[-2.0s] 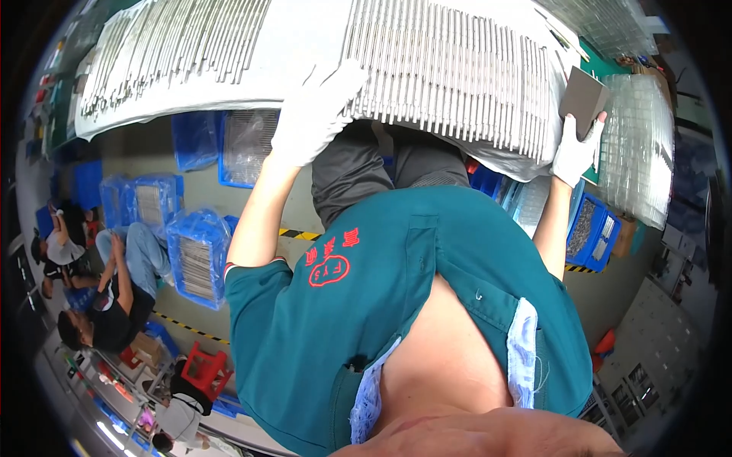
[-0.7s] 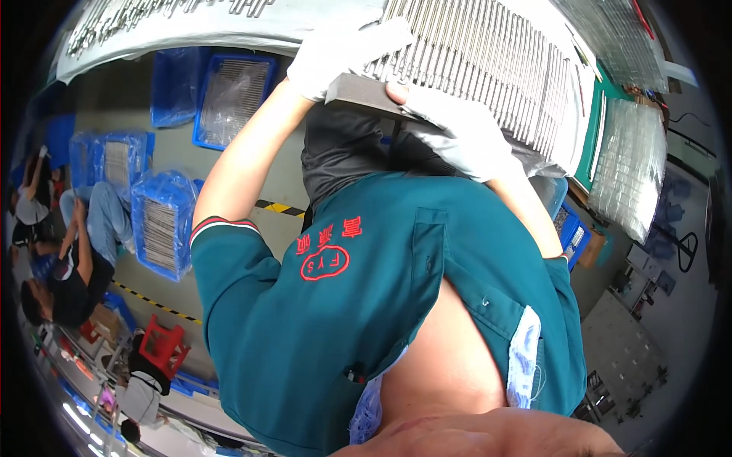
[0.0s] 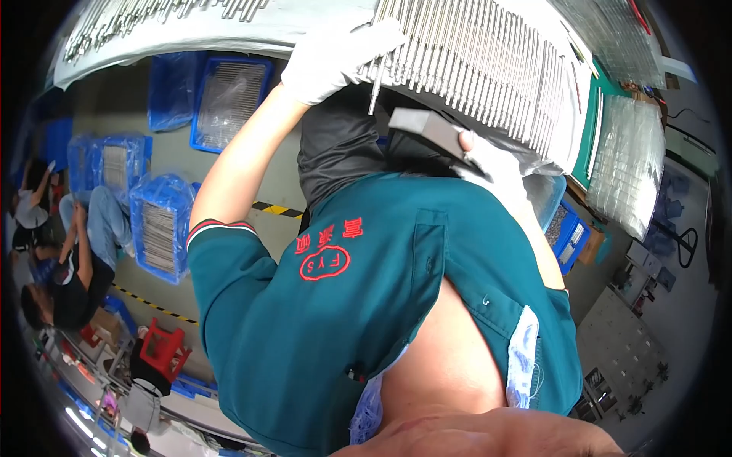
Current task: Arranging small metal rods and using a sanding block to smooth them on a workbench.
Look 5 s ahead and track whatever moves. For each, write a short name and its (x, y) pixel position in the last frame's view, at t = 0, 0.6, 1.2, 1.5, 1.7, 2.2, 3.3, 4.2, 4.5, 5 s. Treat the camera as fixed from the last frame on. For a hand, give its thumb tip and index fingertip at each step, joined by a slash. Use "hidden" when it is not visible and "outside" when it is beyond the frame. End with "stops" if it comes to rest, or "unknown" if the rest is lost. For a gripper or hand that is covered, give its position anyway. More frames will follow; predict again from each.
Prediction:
dark gray sanding block: (428, 135) (427, 133) (417, 131) (362, 113) (379, 114) (524, 127) (591, 119) (578, 122) stops
row of metal rods: (474, 57) (474, 57) (474, 57) (474, 57) (474, 57) (474, 57) (476, 61) (484, 65) (485, 65) (498, 68)
thin metal rod: (381, 59) (379, 59) (369, 59) (370, 56) (374, 53) (374, 46) hidden hidden hidden hidden
left hand: (379, 58)/(404, 33) (374, 66)/(398, 39) (364, 68)/(384, 40) (361, 60)/(387, 43) (366, 61)/(392, 45) (372, 125)/(383, 44) (446, 29)/outside (470, 59)/(484, 30) (529, 101)/(546, 76) (532, 111)/(549, 91)
right hand: (451, 160)/(447, 127) (452, 165)/(448, 134) (439, 160)/(434, 127) (406, 131)/(389, 112) (414, 136)/(403, 107) (506, 155)/(548, 135) (574, 125)/(605, 135) (564, 124)/(597, 134) stops

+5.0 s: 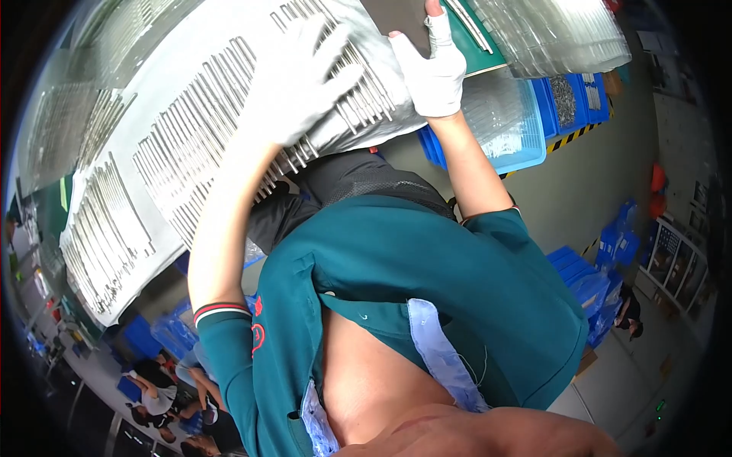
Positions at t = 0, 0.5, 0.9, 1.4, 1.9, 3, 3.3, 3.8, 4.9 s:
dark gray sanding block: (400, 18) (404, 11) (401, 3) outside (399, 1) outside (395, 2) (320, 34) (297, 54)
row of metal rods: (257, 114) (243, 121) (229, 134) (236, 129) (239, 128) stops
left hand: (348, 75)/(342, 32) (325, 124)/(304, 76) (373, 134)/(371, 97) (351, 162)/(327, 103) (386, 153)/(375, 90) (325, 147)/(303, 104) (330, 146)/(305, 110) (342, 156)/(314, 121) (339, 156)/(323, 121)
right hand: (392, 40)/(433, 2) (399, 39)/outside (394, 36)/outside (395, 39)/outside (393, 39)/outside (394, 37)/outside (393, 36)/outside (355, 43)/(335, 1) (321, 54)/(283, 35)

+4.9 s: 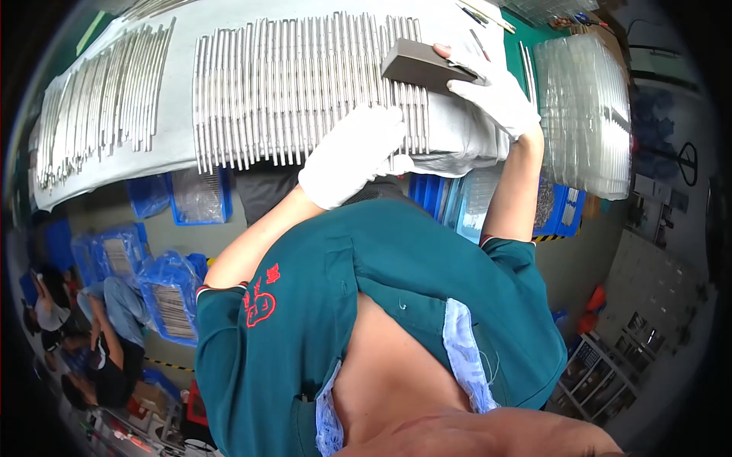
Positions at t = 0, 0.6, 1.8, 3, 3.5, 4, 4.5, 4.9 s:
dark gray sanding block: (426, 67) (385, 66) (391, 8) outside outside outside outside outside
thin metal rod: (385, 91) (382, 93) (379, 92) (377, 96) (376, 86) (304, 5) (211, 4) outside
small loose pile of metal rods: (160, 7) (160, 7) (160, 7) (160, 7) (160, 7) (160, 7) outside outside
left hand: (392, 164)/(401, 129) (386, 157)/(400, 127) (396, 162)/(397, 126) (374, 153)/(396, 122) (388, 164)/(392, 134) outside/(342, 10) outside (203, 0)/outside
right hand: (444, 82)/(425, 46) (427, 83)/(410, 50) (417, 19)/outside outside outside outside outside outside

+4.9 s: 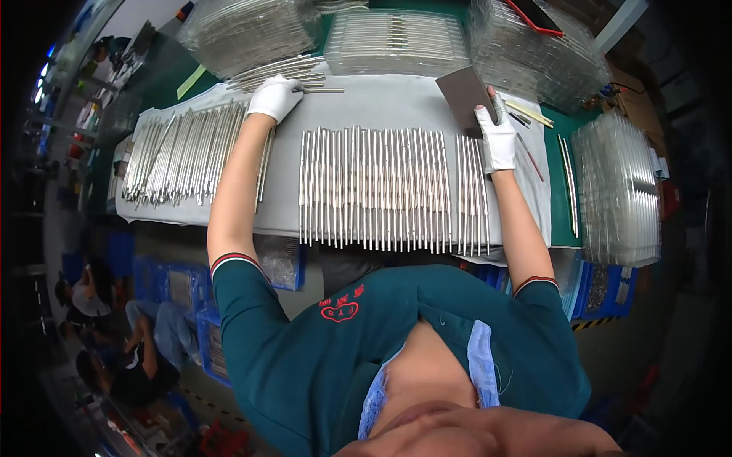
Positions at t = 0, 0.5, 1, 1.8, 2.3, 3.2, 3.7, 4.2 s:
dark gray sanding block: (465, 98) (462, 98) (459, 97) (460, 98) (480, 87) (497, 97) (508, 93) (425, 104)
row of metal rods: (392, 189) (392, 189) (392, 189) (392, 189) (396, 188) (419, 185) stops
left hand: (298, 92)/(295, 86) (281, 73)/(285, 71) (272, 64)/(265, 57) (320, 73)/(298, 69) (325, 135)/(297, 120) (358, 165)/(329, 152) (365, 235)/(344, 202) (427, 249)/(441, 215)
right hand: (475, 104)/(486, 86) (472, 105)/(482, 86) (471, 106)/(481, 88) (470, 106)/(480, 88) (489, 98)/(500, 84) (507, 103)/(520, 87) (515, 99)/(529, 85) (445, 101)/(443, 81)

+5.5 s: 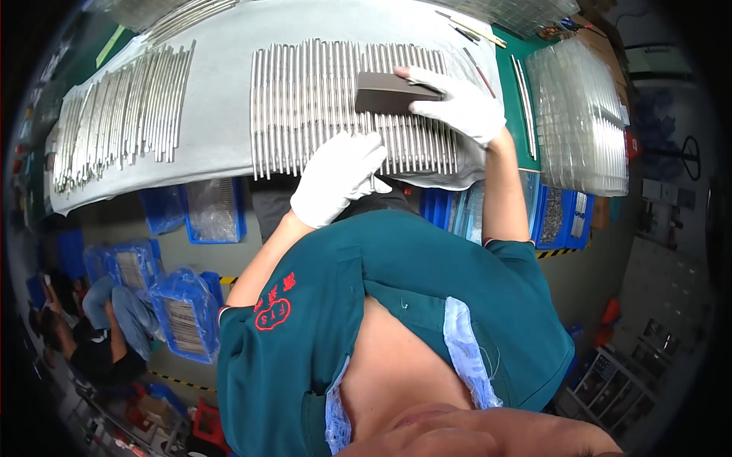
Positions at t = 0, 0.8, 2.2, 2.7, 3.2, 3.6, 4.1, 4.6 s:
dark gray sanding block: (395, 94) (365, 89) (421, 88) (510, 88) (490, 95) stops
left hand: (375, 190)/(384, 150) (373, 174)/(386, 153) (371, 177)/(386, 152) (381, 181)/(386, 144) (307, 111)/(301, 90) (268, 72)/(265, 60) (297, 50)/(297, 41) (326, 48)/(323, 38)
right hand: (408, 106)/(397, 69) (399, 104)/(387, 69) (444, 99)/(441, 61) (502, 105)/(535, 96) (483, 116)/(516, 100) stops

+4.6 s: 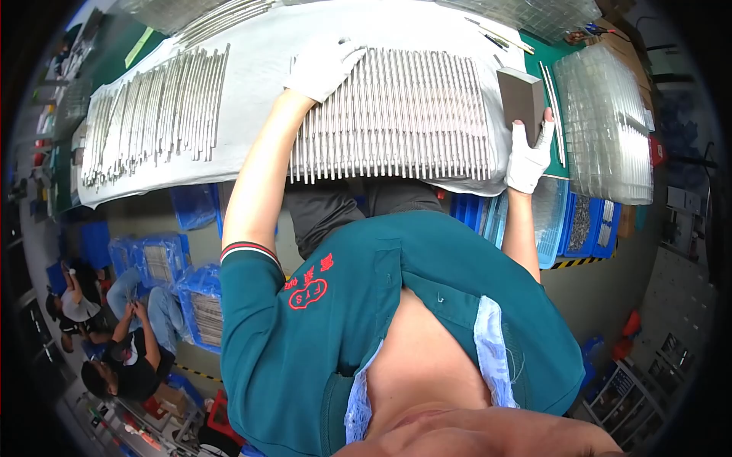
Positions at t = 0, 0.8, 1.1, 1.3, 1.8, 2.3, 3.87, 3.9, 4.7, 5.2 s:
row of metal rods: (389, 113) (391, 112) (391, 111) (391, 112) (392, 112) (391, 108) (402, 112) (402, 112) (419, 111) (420, 113)
left hand: (360, 54)/(357, 44) (337, 187)/(312, 134) (342, 186)/(321, 126) (348, 190)/(323, 131) (338, 186)/(308, 134) (353, 192)/(322, 137) (375, 199)/(353, 139) (378, 199)/(358, 139) (407, 197)/(405, 135) (379, 196)/(361, 137)

